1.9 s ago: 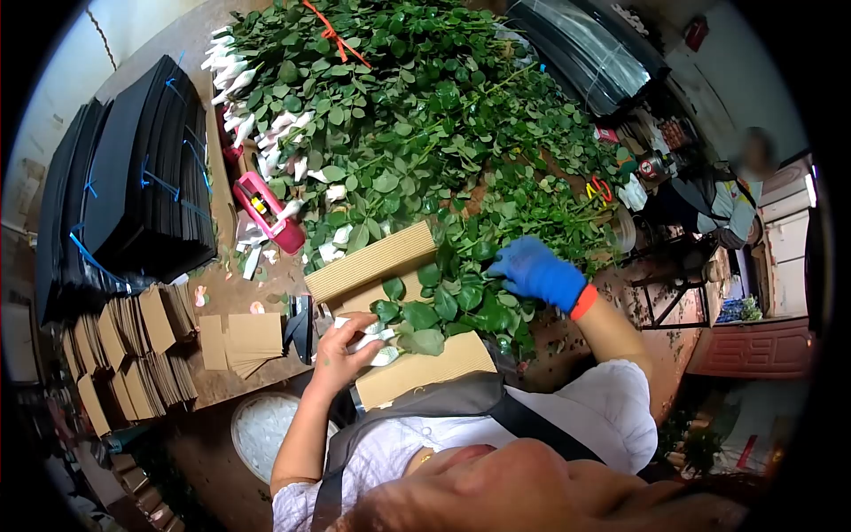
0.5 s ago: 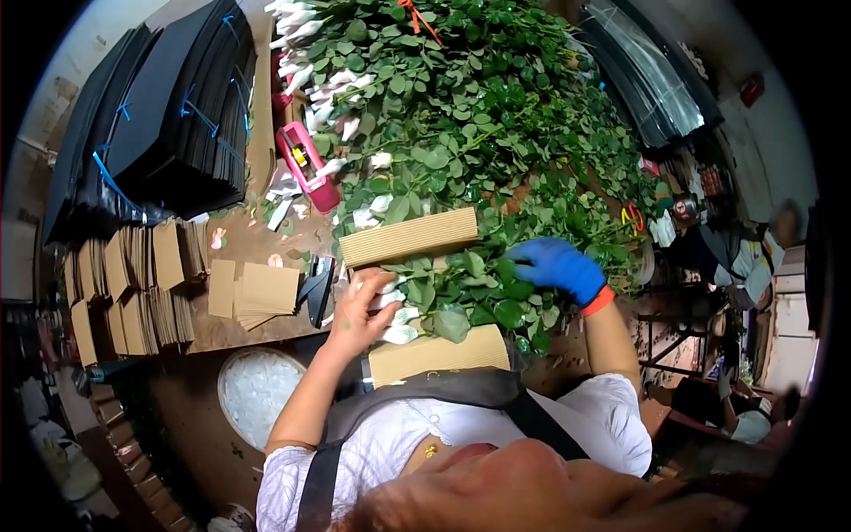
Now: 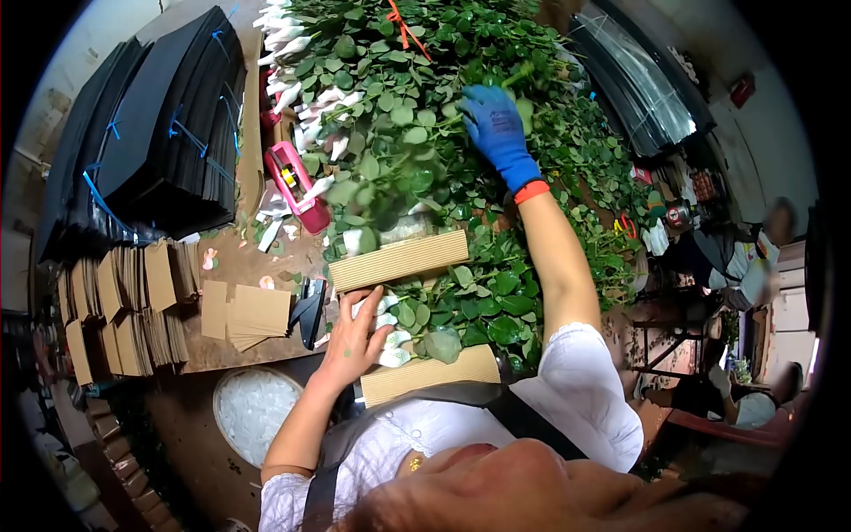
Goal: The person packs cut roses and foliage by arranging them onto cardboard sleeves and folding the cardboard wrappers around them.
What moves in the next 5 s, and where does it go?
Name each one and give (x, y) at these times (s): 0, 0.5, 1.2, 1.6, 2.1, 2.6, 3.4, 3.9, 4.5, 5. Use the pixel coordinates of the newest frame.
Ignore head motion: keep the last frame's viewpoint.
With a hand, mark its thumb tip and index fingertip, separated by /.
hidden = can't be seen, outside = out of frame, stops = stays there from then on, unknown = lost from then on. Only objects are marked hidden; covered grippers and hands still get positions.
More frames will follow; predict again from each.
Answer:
pale pink rose with leafy stem: (432, 166) (490, 175) (446, 286) (418, 286) (404, 280) (416, 271) (413, 281) (405, 291) (412, 288) (412, 288)
bunch of pale pink leafy roses: (465, 313) (465, 313) (465, 313) (465, 313) (465, 313) (465, 313) (465, 313) (465, 313) (446, 315) (442, 315)
white mesh bud sleeves: (390, 332) (390, 332) (381, 328) (380, 326) (348, 319) (366, 333) (347, 345) (326, 363) (295, 391) hidden
left hand: (387, 329)/(380, 288) (388, 331)/(377, 294) (383, 327)/(365, 290) (384, 329)/(364, 295) (329, 320)/(331, 334) (336, 315)/(339, 328) (358, 343)/(345, 342) (341, 359)/(330, 358) (285, 385)/(282, 396) (391, 363)/(351, 307)
right hand: (468, 123)/(459, 112) (562, 176)/(552, 156) (538, 271)/(514, 254) (407, 300)/(411, 284) (406, 297)/(412, 280) (406, 298)/(413, 280) (408, 336)/(400, 284) (408, 332)/(400, 296) (414, 349)/(418, 344) (411, 350)/(416, 344)

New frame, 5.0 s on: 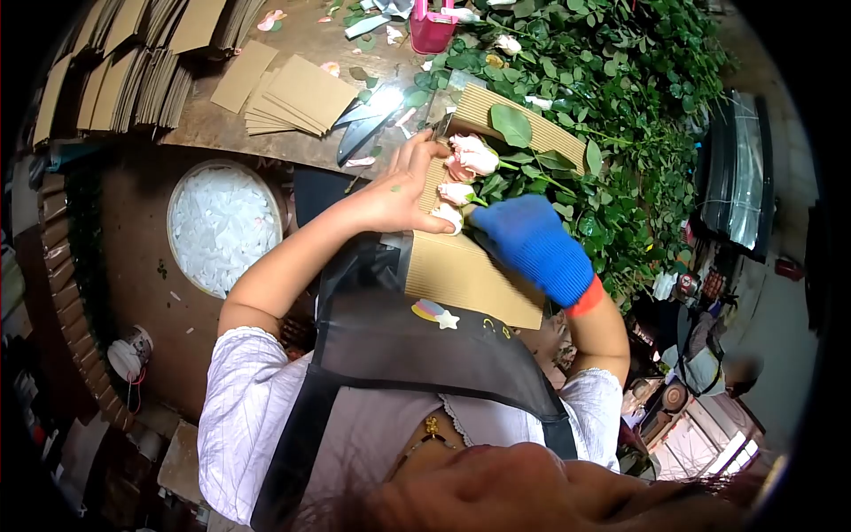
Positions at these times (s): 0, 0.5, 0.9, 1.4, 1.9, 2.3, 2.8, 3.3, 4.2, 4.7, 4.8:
bunch of pale pink leafy roses: (505, 210) (505, 213) (508, 214) (514, 217) (529, 220) (520, 216) (568, 232) stops
small brown cardboard divider: (311, 92) (311, 92) (311, 92) (311, 92) (311, 92) (311, 92) (308, 93) (480, 191) (476, 201) stops
left hand: (447, 228)/(439, 144) (461, 212)/(451, 150) (464, 200)/(463, 165) (465, 192)/(450, 142) (471, 177)/(461, 154) (461, 175)/(451, 149) (308, 90)/(328, 64) (454, 167)/(464, 133) (456, 225)/(505, 153) stops
right hand: (480, 227)/(485, 223) (485, 206)/(496, 194) (483, 200)/(493, 190) (489, 180)/(499, 174) (506, 183)/(506, 153) (500, 175)/(499, 147) (543, 201)/(546, 169) (493, 206)/(490, 218) (520, 259)/(540, 208) (497, 281)/(520, 226) (489, 307)/(504, 238)

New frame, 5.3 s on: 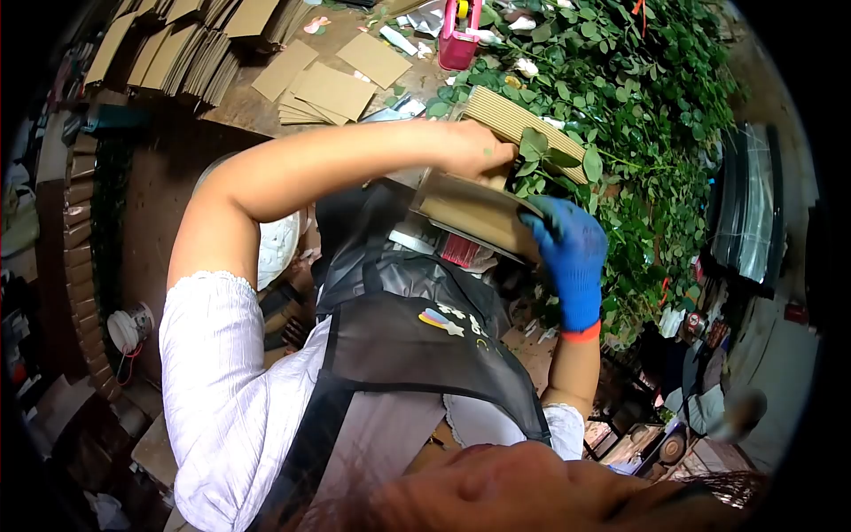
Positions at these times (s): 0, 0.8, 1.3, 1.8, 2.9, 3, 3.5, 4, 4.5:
brown corrugated cardboard bouquet wrapper: (492, 193) (489, 191) (488, 186) (483, 182) (480, 182) (480, 182) (480, 180) (478, 178) (507, 190)
black and silver stapler: (396, 112) (396, 112) (388, 117) (405, 153) (369, 197) (373, 211) (377, 145) (409, 126) (548, 214)
left hand: (478, 192)/(499, 158) (472, 213)/(490, 194) (381, 149)/(380, 113) (391, 202)/(407, 161) (365, 188)/(369, 174) (371, 193)/(378, 178) (388, 127)/(395, 119) (403, 120)/(407, 105) (479, 236)/(516, 172)
right hand: (528, 221)/(532, 204) (514, 181)/(500, 158) (504, 206)/(496, 170) (504, 208)/(494, 171) (505, 206)/(493, 169) (505, 207)/(493, 169) (505, 207)/(494, 169) (495, 217)/(492, 175) (516, 245)/(554, 198)

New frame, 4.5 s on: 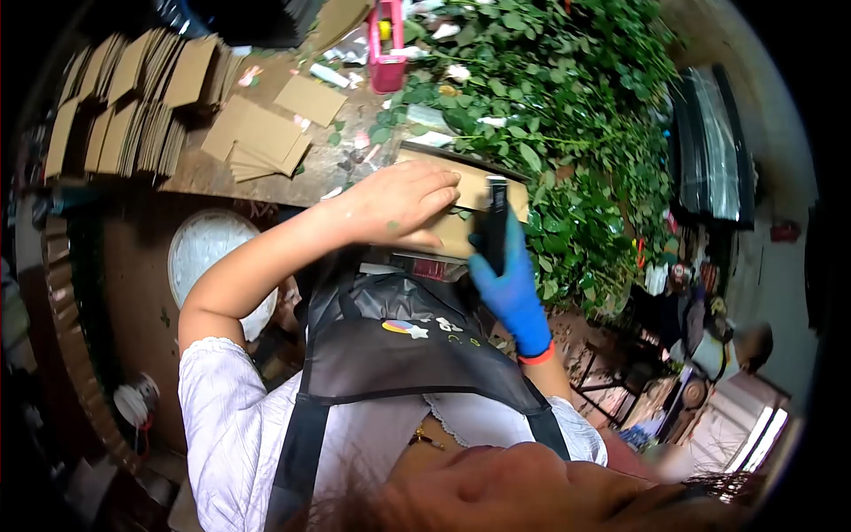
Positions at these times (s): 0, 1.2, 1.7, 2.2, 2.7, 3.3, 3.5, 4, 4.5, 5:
black and silver stapler: (495, 223) (518, 236) (347, 164) (348, 176) stops
left hand: (437, 256)/(459, 188) (481, 266)/(478, 189) (347, 183)/(344, 134) (370, 70)/(366, 59) (390, 59)/(390, 77) (439, 197)/(410, 206) (400, 213)/(367, 210) (396, 47)/(396, 62) (397, 66)/(399, 85) (455, 87)/(454, 98)
right hand: (475, 254)/(503, 201) (519, 271)/(535, 223) (548, 257)/(550, 231) (538, 235)/(547, 220) (507, 238)/(510, 206) (507, 237)/(505, 209) (518, 232)/(516, 204) (446, 108)/(437, 89) (413, 137)/(416, 143) (471, 169)/(457, 157)

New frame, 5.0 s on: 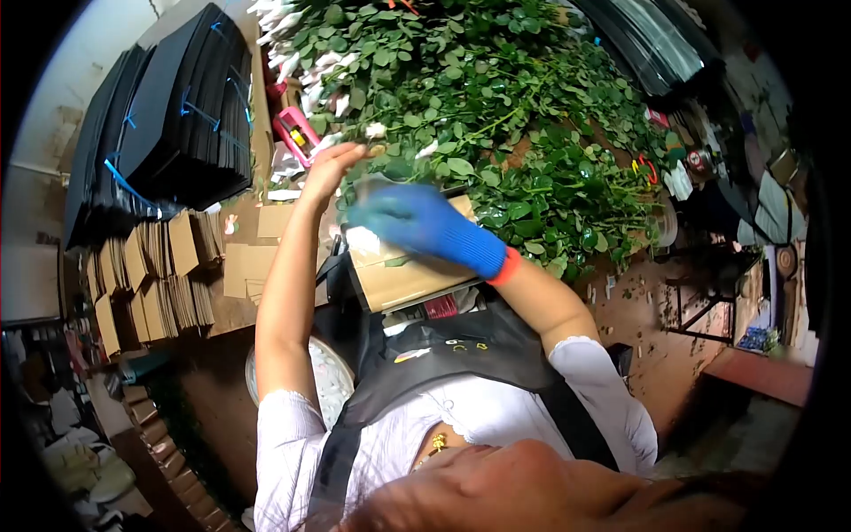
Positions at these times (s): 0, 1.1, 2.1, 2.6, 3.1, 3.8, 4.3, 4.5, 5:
brown corrugated cardboard bouquet wrapper: (412, 259) (412, 259) (612, 328) (620, 333) (332, 361) (340, 516) (399, 492) (398, 497) hidden
left hand: (362, 152)/(369, 160) (325, 247)/(317, 231) (546, 375)/(601, 300) (482, 362)/(534, 305) (356, 414)/(264, 357) (352, 527)/(350, 518) (403, 496)/(420, 499) (392, 486)/(403, 497) (216, 338)/(195, 341)
right hand: (373, 225)/(365, 220) (453, 330)/(441, 314) (611, 314)/(588, 303) (616, 339)/(619, 298) (316, 431)/(254, 366) (301, 313)/(271, 307) (359, 285)/(338, 273) (384, 278)/(364, 253) (411, 285)/(401, 256)

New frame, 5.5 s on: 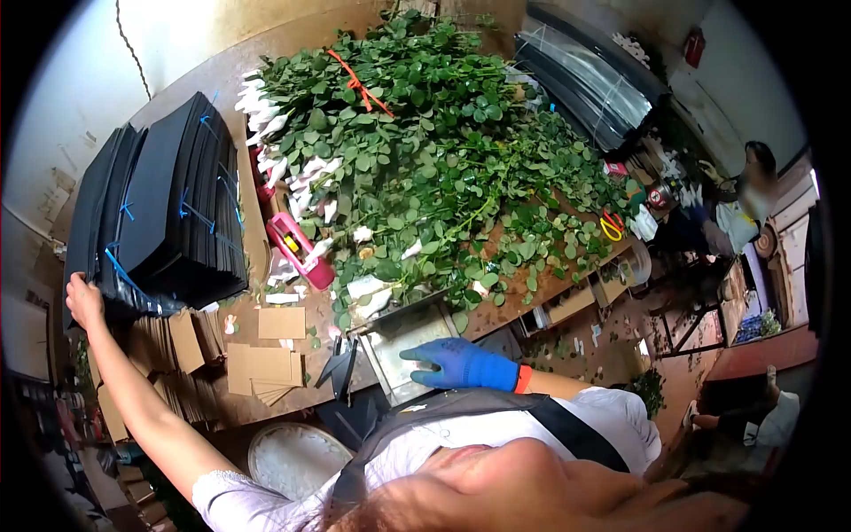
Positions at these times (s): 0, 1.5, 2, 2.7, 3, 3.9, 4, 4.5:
black corrugated wrapper sheet: (90, 219) (472, 381) (422, 357) (417, 356) (407, 337) (428, 335) (434, 334) (425, 335)
small brown cardboard divider: (271, 366) (271, 366) (271, 366) (271, 366) (271, 366) (373, 364) (400, 352) (400, 353)
left hand: (88, 281)/(79, 275) (435, 391)/(466, 415) (401, 365)/(391, 352) (422, 368)/(406, 327) (415, 360)/(406, 325) (418, 364)/(409, 330) (417, 361)/(414, 334) (390, 369)/(393, 357)
right hand: (416, 379)/(403, 355) (548, 335)/(539, 311) (402, 318)/(401, 301) (399, 330)/(381, 301) (411, 411)/(381, 383) (378, 373)/(386, 362) (403, 363)/(417, 358) (410, 360)/(428, 355)

